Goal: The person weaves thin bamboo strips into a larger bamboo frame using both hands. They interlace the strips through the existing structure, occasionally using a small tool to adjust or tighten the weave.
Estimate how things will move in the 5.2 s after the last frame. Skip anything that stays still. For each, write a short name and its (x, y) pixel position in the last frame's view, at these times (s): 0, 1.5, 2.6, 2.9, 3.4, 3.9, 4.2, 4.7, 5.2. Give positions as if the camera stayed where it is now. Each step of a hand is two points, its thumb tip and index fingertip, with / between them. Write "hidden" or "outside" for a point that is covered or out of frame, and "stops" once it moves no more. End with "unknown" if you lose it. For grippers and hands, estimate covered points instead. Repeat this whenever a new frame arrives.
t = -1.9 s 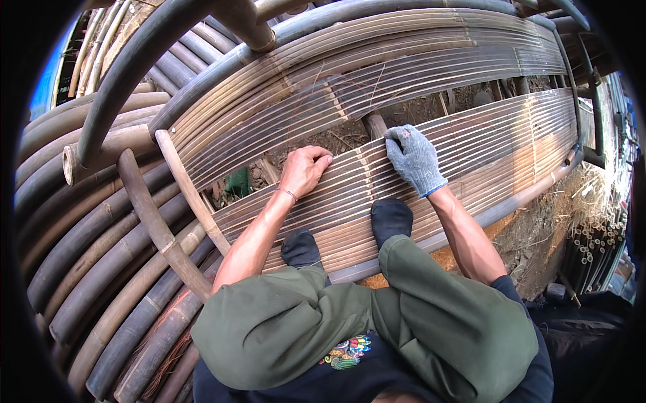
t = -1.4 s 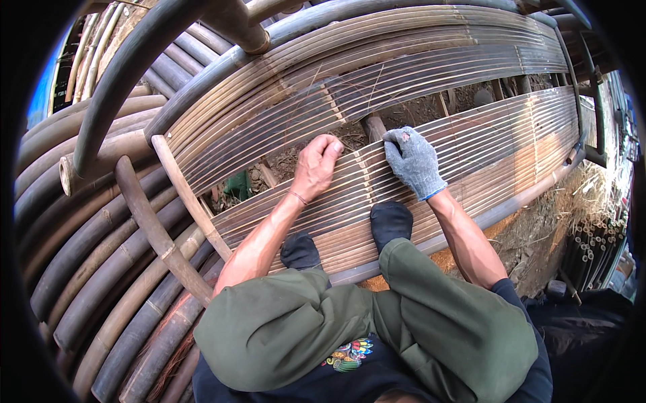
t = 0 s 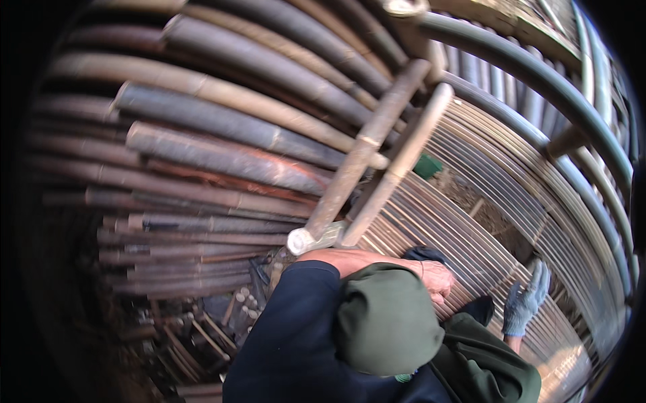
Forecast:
thin copper-colored wire: hidden (457, 238) (531, 272) (522, 301) (520, 303) (507, 293) (513, 294) (531, 299) (516, 281)

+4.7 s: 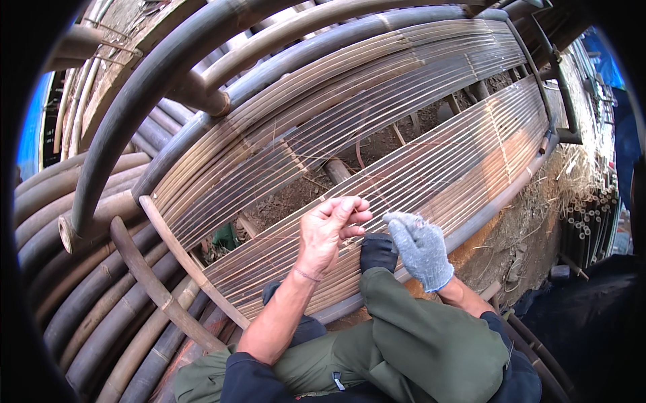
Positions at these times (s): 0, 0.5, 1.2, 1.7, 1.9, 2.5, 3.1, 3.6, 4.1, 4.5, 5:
thin copper-colored wire: (363, 207) (343, 205) (330, 196) (362, 223) (373, 231) (362, 207) (382, 174) (352, 162) (352, 167) stops
left hand: (346, 198)/(357, 199) (336, 200)/(348, 196) (330, 193)/(340, 189) (375, 234)/(379, 240) (378, 245)/(380, 253) (367, 212)/(365, 213) (407, 165)/(408, 167) (413, 159)/(410, 158) (407, 165)/(407, 166) (404, 168)/(403, 169) (404, 171)/(403, 170)
right hand: (397, 228)/(390, 218) (397, 266)/(387, 254) (403, 280)/(396, 271) (390, 243)/(383, 217) (384, 243)/(378, 236) (465, 148)/(466, 143) (434, 152)/(436, 156) (416, 168)/(415, 173) (416, 174)/(412, 175) (417, 171)/(413, 173) (412, 174)/(410, 180)

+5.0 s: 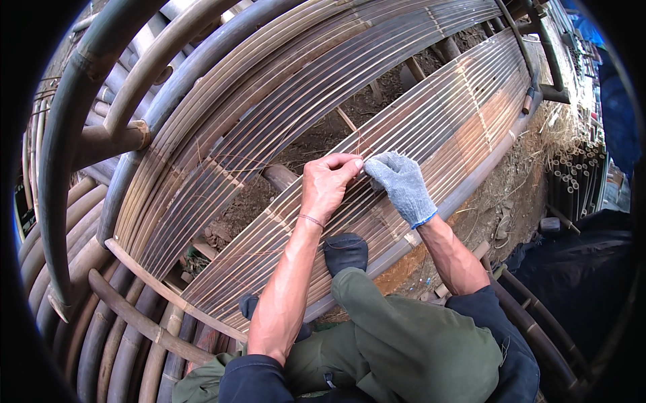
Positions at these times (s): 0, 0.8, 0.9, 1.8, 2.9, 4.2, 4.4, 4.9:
thin copper-colored wire: (298, 167) (296, 167) (296, 168) (308, 194) (297, 188) stops
left hand: (359, 162)/(359, 159) (359, 168)/(359, 164) (359, 170)/(359, 165) (370, 227)/(377, 217) (347, 211)/(348, 206) (358, 206)/(355, 199) (354, 203)/(351, 194) (350, 215)/(351, 213)
right hand: (370, 164)/(368, 170) (395, 182)/(380, 154) (394, 183)/(379, 152) (377, 236)/(376, 228) (375, 200)/(373, 181) (368, 201)/(371, 193) (364, 203)/(366, 195) (378, 226)/(375, 216)

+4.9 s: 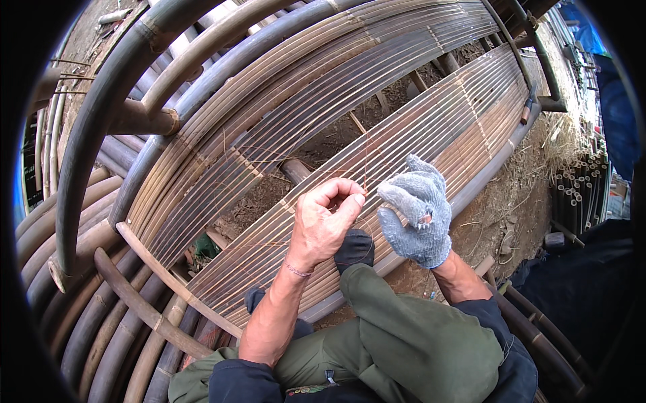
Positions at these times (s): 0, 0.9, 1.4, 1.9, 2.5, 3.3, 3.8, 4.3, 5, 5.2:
thin copper-colored wire: (318, 171) (340, 172) (360, 275) hidden hidden hidden hidden hidden (289, 144) (289, 144)
thin copper-colored wire: hidden hidden hidden hidden outside hidden hidden hidden (383, 99) (343, 121)
left hand: (359, 198)/(360, 197) (406, 244)/(406, 240) (329, 295)/(328, 284) outside outside unknown
right hand: (385, 207)/(381, 191) (415, 187)/(397, 190) (555, 194)/(555, 192) (421, 129)/(425, 106) (290, 148)/(272, 74) (141, 169)/(162, 174) (498, 59)/(491, 45) (445, 208)/(424, 211) (458, 194)/(458, 195) (456, 198)/(456, 196)

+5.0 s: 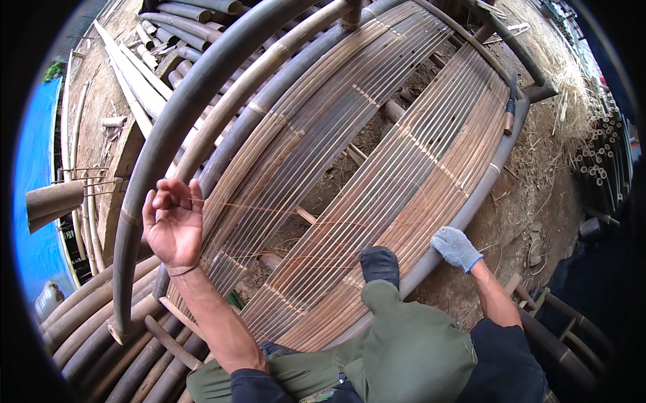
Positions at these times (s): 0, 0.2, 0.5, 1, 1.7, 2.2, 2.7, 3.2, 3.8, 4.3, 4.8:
thin copper-colored wire: (293, 214) (285, 226) (326, 221) (342, 219) (341, 225) (341, 223) (350, 219) (337, 221) (354, 224) (341, 223) (337, 211)
left hand: (148, 195)/(153, 212) (130, 215)/(140, 209) (230, 197)/(226, 185) (326, 193)/(328, 188) (369, 224)/(370, 224) (369, 230)/(369, 230) (361, 213)/(358, 209) (371, 225)/(375, 224) (328, 217)/(333, 215) (316, 223)/(315, 228) (388, 171)/(392, 171)
right hand: (435, 245)/(437, 244) (435, 248)/(437, 244) (400, 205)/(408, 179) (364, 162)/(368, 168) (372, 242)/(375, 247) (368, 230)/(367, 219) (372, 244)/(366, 239) (368, 257)/(363, 251) (399, 228)/(402, 210) (428, 107)/(430, 101) (418, 141)/(417, 145)

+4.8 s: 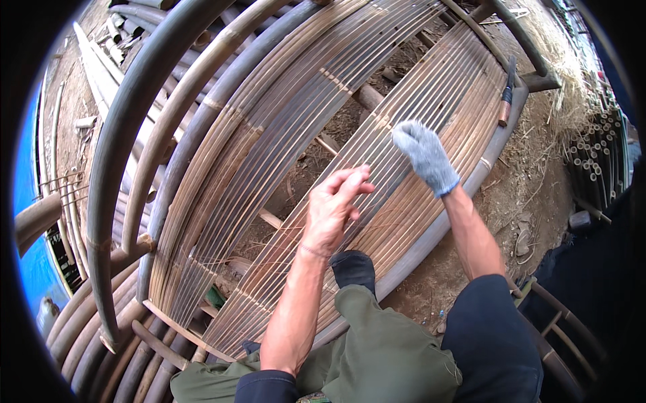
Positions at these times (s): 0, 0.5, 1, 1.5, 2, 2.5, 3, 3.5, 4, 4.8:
thin copper-colored wire: (298, 224) (297, 228) (300, 230) (310, 230) (304, 239) (301, 247) (296, 239) (296, 244) (304, 242) (302, 237)
left hand: (358, 176)/(363, 173) (352, 192)/(354, 187) (363, 241)/(357, 245) (361, 245)/(360, 248) (327, 256)/(321, 252) (352, 262)/(353, 254) (335, 245)/(331, 237) (342, 259)/(340, 252) (336, 253)/(335, 249) (349, 239)/(347, 228)
right hand: (397, 134)/(396, 138) (361, 201)/(356, 193) (358, 230)/(355, 220) (370, 253)/(360, 227) (371, 251)/(372, 244) (362, 258)/(364, 248) (345, 247)/(347, 237) (362, 256)/(361, 235) (372, 229)/(373, 229) (357, 235)/(357, 230)

